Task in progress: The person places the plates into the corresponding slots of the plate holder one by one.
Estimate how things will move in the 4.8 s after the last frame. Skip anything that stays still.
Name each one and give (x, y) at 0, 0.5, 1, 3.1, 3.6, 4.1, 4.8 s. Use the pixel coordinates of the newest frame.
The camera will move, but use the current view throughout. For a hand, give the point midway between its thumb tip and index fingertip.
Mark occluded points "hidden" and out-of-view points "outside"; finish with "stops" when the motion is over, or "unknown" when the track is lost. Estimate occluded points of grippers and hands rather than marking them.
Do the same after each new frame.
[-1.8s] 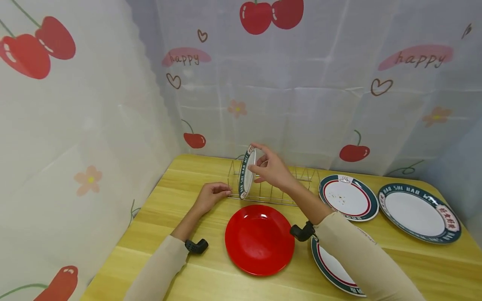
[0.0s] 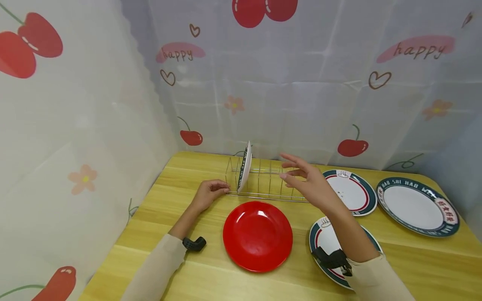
larger oval plate with lettered green rim: (416, 207) (416, 207) (416, 207) (417, 207) (416, 205) (414, 200) (419, 189)
right hand: (283, 165) (325, 161) (369, 157) (462, 221) (457, 218) (454, 202) (461, 189)

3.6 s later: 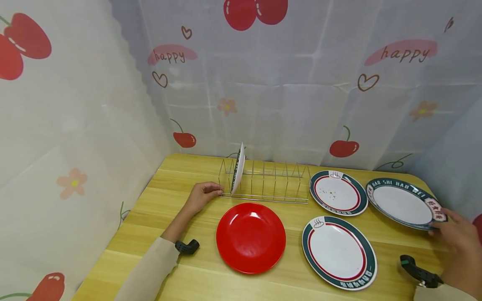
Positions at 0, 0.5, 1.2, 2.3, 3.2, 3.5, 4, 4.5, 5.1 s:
larger oval plate with lettered green rim: (405, 204) (403, 199) (408, 187) (361, 170) (324, 165) (305, 168) (280, 163) (261, 159) (251, 159)
right hand: (444, 216) (441, 200) (447, 187) (399, 163) (360, 155) (337, 156) (302, 144) (273, 141) (253, 140)

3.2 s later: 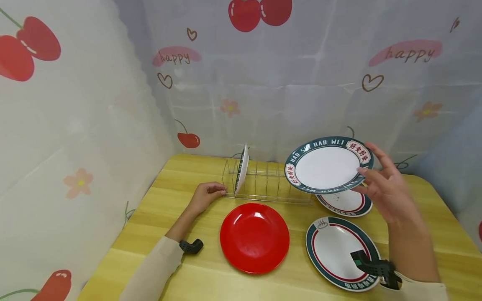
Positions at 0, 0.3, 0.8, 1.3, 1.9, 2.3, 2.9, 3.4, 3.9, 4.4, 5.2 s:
larger oval plate with lettered green rim: (328, 166) (309, 168) (284, 163) (265, 159) (255, 159) (252, 167) stops
right hand: (365, 155) (341, 156) (306, 144) (277, 141) (257, 140) (251, 148) (274, 160) (316, 193) (361, 211) (376, 228) (363, 246)

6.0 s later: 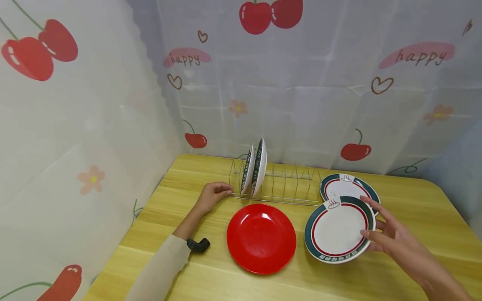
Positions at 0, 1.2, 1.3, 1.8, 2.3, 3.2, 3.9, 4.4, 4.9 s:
round plate with green and red rings: (340, 230) (298, 176) (294, 175) (280, 168) (272, 169) stops
right hand: (364, 210) (318, 168) (312, 166) (290, 162) (278, 162) (276, 167) (303, 173) (333, 166) (369, 165)

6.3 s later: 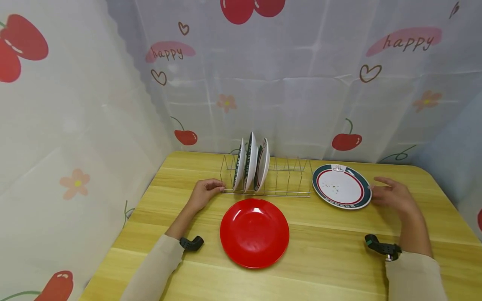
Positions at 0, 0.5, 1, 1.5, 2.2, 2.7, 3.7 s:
speckled round plate with green and red rings: (342, 186) (341, 187) (345, 185) (353, 179) (351, 167) (334, 156) (280, 172)
right hand: (375, 182) (368, 186) (370, 178) (373, 164) (367, 154) (355, 149) (302, 160)

